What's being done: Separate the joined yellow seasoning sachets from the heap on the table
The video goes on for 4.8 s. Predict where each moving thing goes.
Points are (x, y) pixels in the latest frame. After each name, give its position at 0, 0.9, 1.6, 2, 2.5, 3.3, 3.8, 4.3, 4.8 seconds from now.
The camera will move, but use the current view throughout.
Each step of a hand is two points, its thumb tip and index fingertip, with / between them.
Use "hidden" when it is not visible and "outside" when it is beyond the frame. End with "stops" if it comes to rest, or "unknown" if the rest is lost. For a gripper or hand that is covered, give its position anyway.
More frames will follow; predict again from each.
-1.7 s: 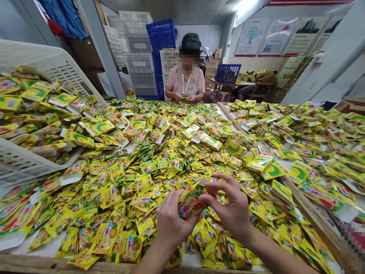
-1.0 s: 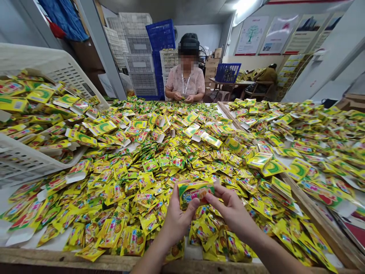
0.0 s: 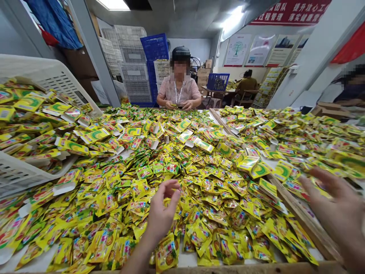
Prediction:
bunch of green and yellow sachets: hidden hidden (204, 200) (209, 199) (220, 192) (222, 196) (206, 191) (199, 189) hidden
small yellow-green carton: hidden (205, 154) (205, 154) (205, 154) (209, 151) (202, 200) (195, 203) (193, 202) (194, 191)
left hand: (180, 191)/(177, 183) (176, 169)/(173, 168) (205, 192)/(197, 196) (208, 192)/(204, 195) (212, 158)/(205, 152) (204, 202)/(200, 189) (200, 205)/(194, 191) (201, 206)/(190, 190) (196, 198)/(185, 183)
right hand: (282, 175)/(277, 171) (204, 167)/(204, 164) (217, 199)/(207, 191) (218, 193)/(209, 196) (221, 190)/(217, 191) (222, 198)/(218, 196) (207, 194)/(205, 194) (199, 187)/(201, 186) (201, 191)/(199, 188)

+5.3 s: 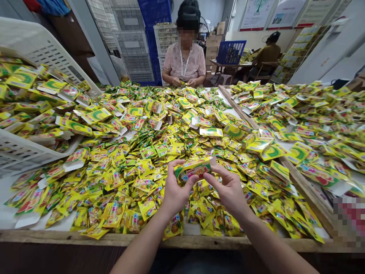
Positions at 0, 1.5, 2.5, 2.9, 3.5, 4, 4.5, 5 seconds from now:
bunch of green and yellow sachets: hidden hidden (195, 172) (200, 178) (236, 153) (248, 149) (218, 185) (215, 176)
small yellow-green carton: (211, 132) (211, 132) (211, 132) (211, 132) (211, 132) (212, 125) (202, 176) (196, 185)
left hand: (196, 175)/(184, 165) (161, 159)/(148, 156) (192, 172)/(185, 167) (203, 177)/(192, 174) (211, 145)/(209, 144) (215, 132)/(212, 124) (197, 186)/(203, 165) (202, 189)/(193, 175)
right hand: (203, 174)/(199, 171) (224, 150)/(225, 146) (204, 173)/(203, 164) (208, 166)/(208, 164) (241, 151)/(243, 152) (254, 148)/(252, 149) (226, 179)/(221, 171) (218, 179)/(219, 172)

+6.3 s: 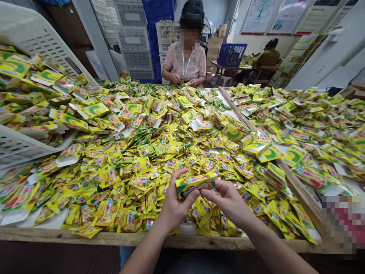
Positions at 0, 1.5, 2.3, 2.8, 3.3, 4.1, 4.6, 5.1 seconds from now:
bunch of green and yellow sachets: hidden hidden hidden (214, 168) (236, 164) (218, 190) (221, 172) (199, 171)
small yellow-green carton: (201, 125) (201, 125) (201, 125) (201, 125) (206, 122) (208, 168) (196, 188) (193, 189)
left hand: (196, 190)/(187, 172) (187, 181)/(183, 171) (194, 139)/(193, 135) (198, 158)/(204, 160) (210, 134)/(215, 122) (208, 179)/(201, 163) (199, 194)/(192, 178) (199, 194)/(192, 179)

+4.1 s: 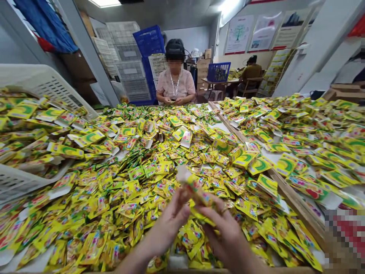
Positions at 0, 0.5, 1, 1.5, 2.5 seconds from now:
bunch of green and yellow sachets: (201, 213) (196, 195) (180, 194) hidden hidden
small yellow-green carton: (193, 188) (182, 211) (180, 212) (175, 211) (183, 209)
left hand: (188, 202)/(185, 183) (184, 218)/(176, 201) (185, 218)/(177, 202) (179, 219)/(172, 205) (178, 213)/(172, 207)
right hand: (205, 222)/(193, 209) (202, 206)/(195, 196) (179, 197)/(187, 190) (174, 216)/(176, 213) (184, 213)/(192, 193)

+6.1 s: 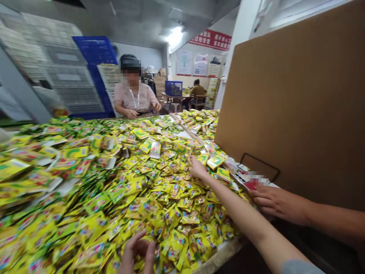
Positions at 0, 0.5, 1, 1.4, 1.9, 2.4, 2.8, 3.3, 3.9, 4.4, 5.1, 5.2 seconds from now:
bunch of green and yellow sachets: hidden hidden hidden (191, 181) (197, 185) (183, 203) (208, 190) (211, 192) (186, 199) (168, 205) hidden hidden
small yellow-green carton: hidden hidden hidden (186, 163) (186, 163) (186, 163) (189, 160) (178, 161) (170, 215) (163, 220) (159, 214) (160, 200)
right hand: (202, 166)/(202, 161) (188, 167)/(183, 158) (175, 170)/(174, 169) (186, 178)/(185, 180) (194, 179)/(193, 179) (182, 206)/(181, 204) (207, 184)/(205, 185) (210, 189)/(208, 189) (182, 207)/(179, 202) (170, 202)/(170, 196) (160, 213)/(161, 209) (162, 204)/(162, 200)

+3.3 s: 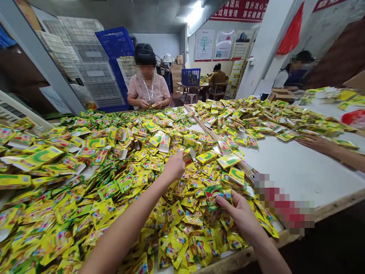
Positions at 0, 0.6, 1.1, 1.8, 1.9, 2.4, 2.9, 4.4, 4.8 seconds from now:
bunch of green and yellow sachets: (218, 197) (184, 204) (165, 206) hidden hidden hidden hidden hidden hidden
small yellow-green carton: (186, 158) (168, 217) (161, 220) (157, 213) (159, 200) (145, 211) (188, 131) hidden hidden
bunch of green and yellow sachets: hidden hidden hidden hidden hidden hidden hidden (168, 202) (174, 198)
left hand: (183, 162)/(185, 156) (173, 218)/(166, 201) (170, 222)/(160, 205) (166, 221)/(155, 200) (161, 215)/(151, 196) unknown
right hand: (217, 195)/(215, 192) (178, 212)/(177, 206) (168, 204)/(169, 197) (159, 213)/(160, 208) (160, 204)/(163, 199) (158, 203)/(169, 181) (187, 131)/(187, 133) (166, 218)/(159, 202) (171, 207)/(172, 199)

